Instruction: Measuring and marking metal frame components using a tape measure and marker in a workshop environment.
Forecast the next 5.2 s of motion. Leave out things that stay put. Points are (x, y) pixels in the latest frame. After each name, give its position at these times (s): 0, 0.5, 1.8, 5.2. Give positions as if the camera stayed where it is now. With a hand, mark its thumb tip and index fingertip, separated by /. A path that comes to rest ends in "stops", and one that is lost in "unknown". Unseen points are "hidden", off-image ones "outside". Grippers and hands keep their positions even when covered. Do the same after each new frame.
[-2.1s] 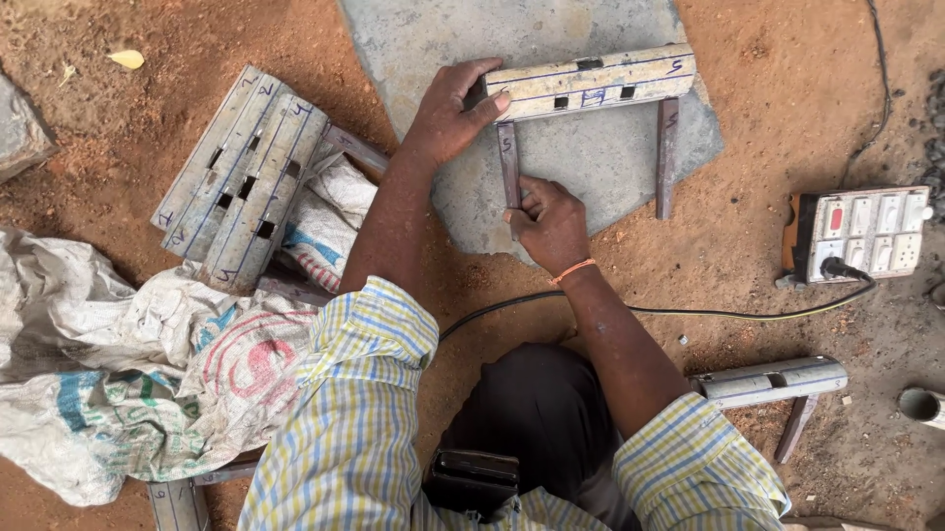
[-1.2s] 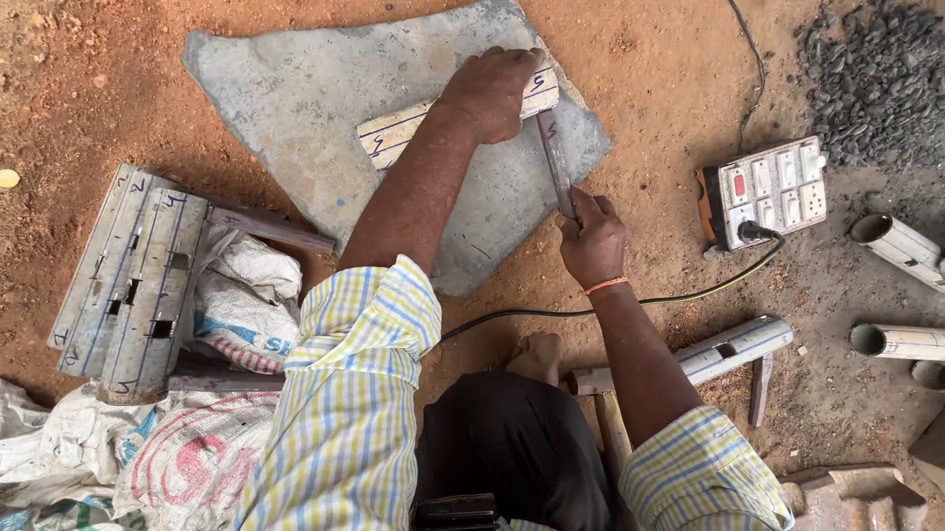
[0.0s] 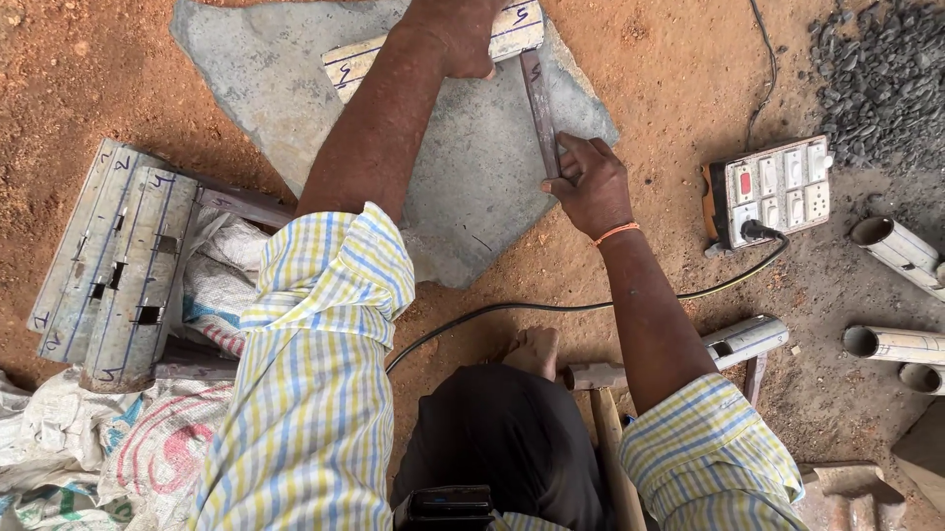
cream metal pipe frame with two legs, marked 5: (434, 47) (439, 42) outside outside
left hand: (486, 78)/(500, 6) (458, 86)/(444, 22) (388, 212)/(353, 191) unknown
right hand: (546, 188)/(560, 138) (548, 184)/(565, 131) (648, 346)/(662, 320) (682, 450)/(747, 423)

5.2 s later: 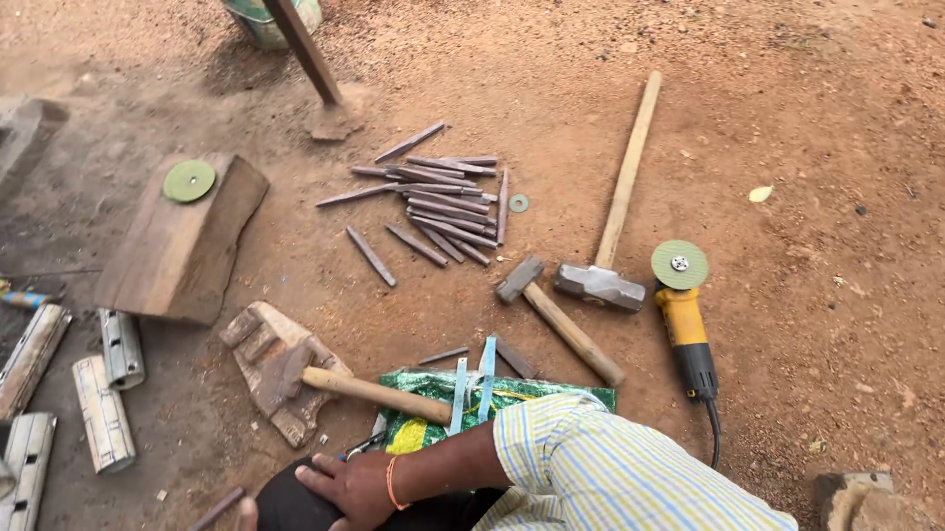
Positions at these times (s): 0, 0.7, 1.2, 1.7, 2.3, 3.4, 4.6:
white and blue measuring tape: (472, 386) (472, 386) (472, 386) (472, 386) (472, 386) outside outside
right hand: (330, 529)/(298, 469) (307, 529)/(330, 490) outside (333, 402)/(333, 408) (610, 271)/(607, 261) outside outside

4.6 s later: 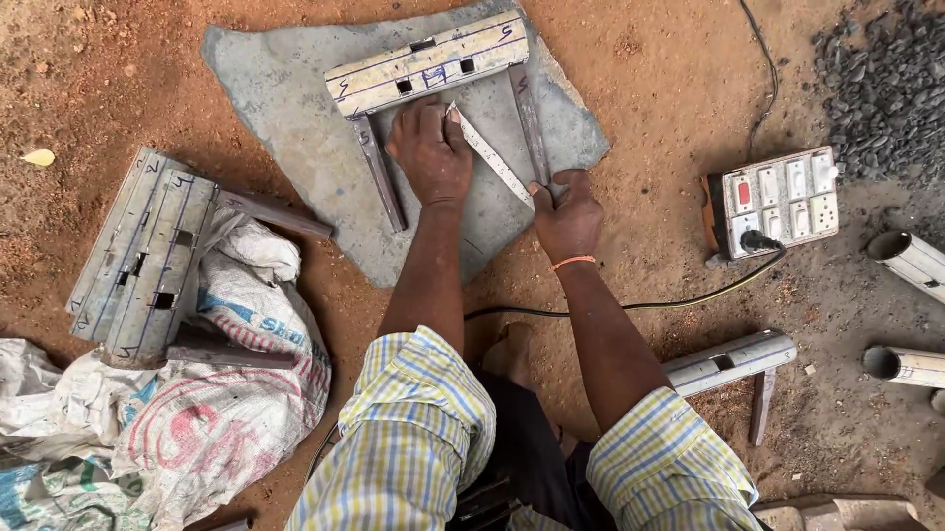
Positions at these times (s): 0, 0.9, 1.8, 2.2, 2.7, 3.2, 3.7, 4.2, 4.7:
white and blue measuring tape: (509, 177) (541, 223) (539, 229) (540, 228) (538, 231) (539, 233) (536, 237) (428, 281) (419, 253)
left hand: (453, 114)/(445, 111) (502, 80)/(502, 91) (503, 83)/(507, 97) (504, 79)/(507, 93) (495, 81)/(500, 87) (496, 82)/(502, 90) (499, 88)/(501, 92) (364, 145)/(366, 156) (378, 148)/(382, 155)
right hand: (534, 189)/(557, 182) (543, 225)/(542, 216) (539, 229)/(542, 221) (539, 230)/(543, 220) (538, 231)/(542, 222) (539, 231)/(541, 221) (536, 240)/(538, 227) (433, 291)/(433, 280) (431, 257)/(442, 247)

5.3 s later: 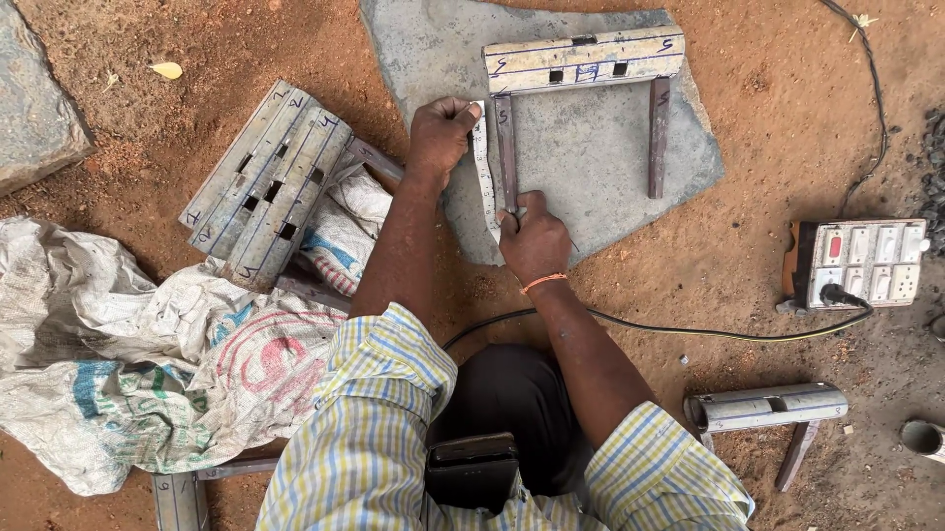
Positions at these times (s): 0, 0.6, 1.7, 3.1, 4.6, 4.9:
white and blue measuring tape: (493, 224) (494, 223) (500, 237) (502, 233) (503, 230) (534, 235)
left hand: (477, 107)/(481, 115) (484, 104)/(486, 114) (484, 99)/(486, 110) (488, 97)/(490, 109) (491, 97)/(492, 111) (508, 81)/(510, 93)
right hand: (501, 214)/(519, 204) (497, 218)/(518, 206) (503, 241)/(514, 232) (506, 239)/(513, 233) (508, 239)/(514, 234) (534, 237)/(541, 226)

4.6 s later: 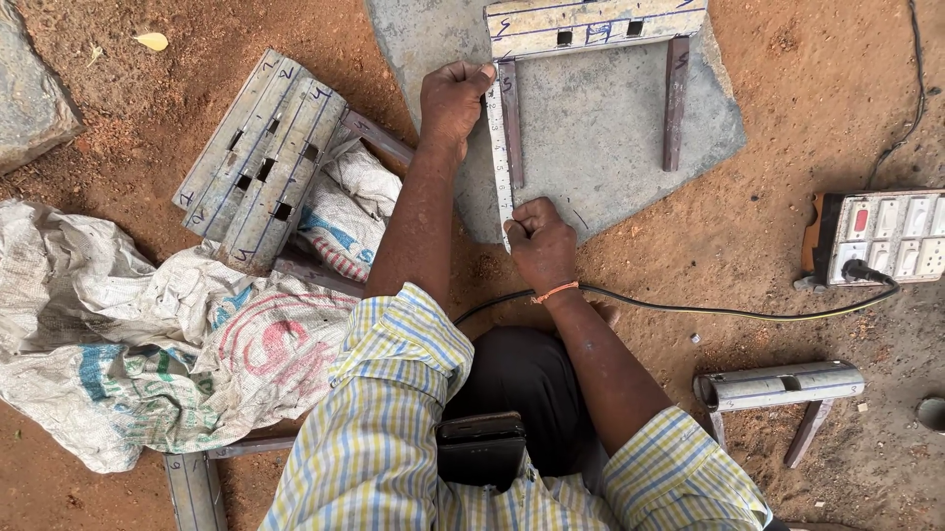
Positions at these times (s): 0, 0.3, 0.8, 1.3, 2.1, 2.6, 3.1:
white and blue measuring tape: (505, 212) (537, 218) (634, 233) (633, 247) (633, 248) (667, 247) (551, 209)
left hand: (491, 69)/(492, 84) (509, 51)/(511, 64) (654, 51)/(652, 62) (646, 36)/(644, 50) (644, 35)/(649, 51) (604, 119)/(607, 107) (530, 199)/(527, 194)
right hand: (509, 222)/(516, 217) (537, 220)/(544, 209) (639, 220)/(646, 208) (638, 212)/(647, 200) (640, 209)/(645, 198) (664, 241)/(660, 221) (550, 223)/(546, 199)

